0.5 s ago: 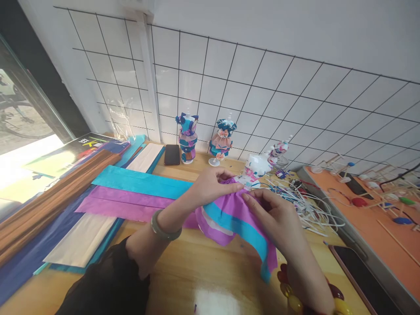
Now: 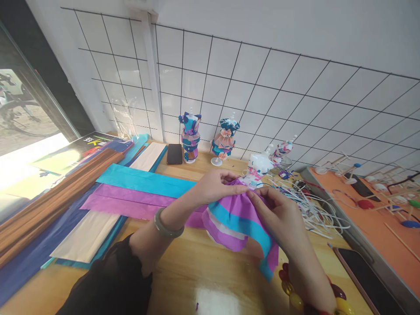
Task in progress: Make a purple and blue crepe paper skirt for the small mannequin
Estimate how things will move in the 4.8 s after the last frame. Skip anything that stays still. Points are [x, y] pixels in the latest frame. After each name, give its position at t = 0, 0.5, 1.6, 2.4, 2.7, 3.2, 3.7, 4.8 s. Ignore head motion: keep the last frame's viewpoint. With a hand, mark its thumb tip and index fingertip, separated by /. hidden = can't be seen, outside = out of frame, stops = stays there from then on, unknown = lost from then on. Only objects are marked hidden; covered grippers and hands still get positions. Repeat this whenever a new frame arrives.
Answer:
small white-haired mannequin doll: [252, 179] [252, 179] [257, 180] [249, 183] [247, 185] [238, 178] [229, 170] [242, 184]
purple and blue crepe paper skirt: [240, 216] [240, 215] [243, 219] [240, 221] [238, 222] [234, 212] [223, 203] [223, 222]
left hand: [249, 191]/[243, 183] [245, 189]/[243, 179] [249, 194]/[248, 182] [251, 195]/[241, 184] [249, 196]/[243, 185] [239, 184]/[231, 181] [233, 177]/[225, 173] [235, 195]/[235, 185]
right hand: [249, 195]/[251, 201] [248, 196]/[248, 199] [252, 197]/[257, 198] [248, 199]/[254, 200] [247, 201]/[251, 200] [256, 220]/[254, 196] [234, 223]/[224, 218] [245, 201]/[249, 219]

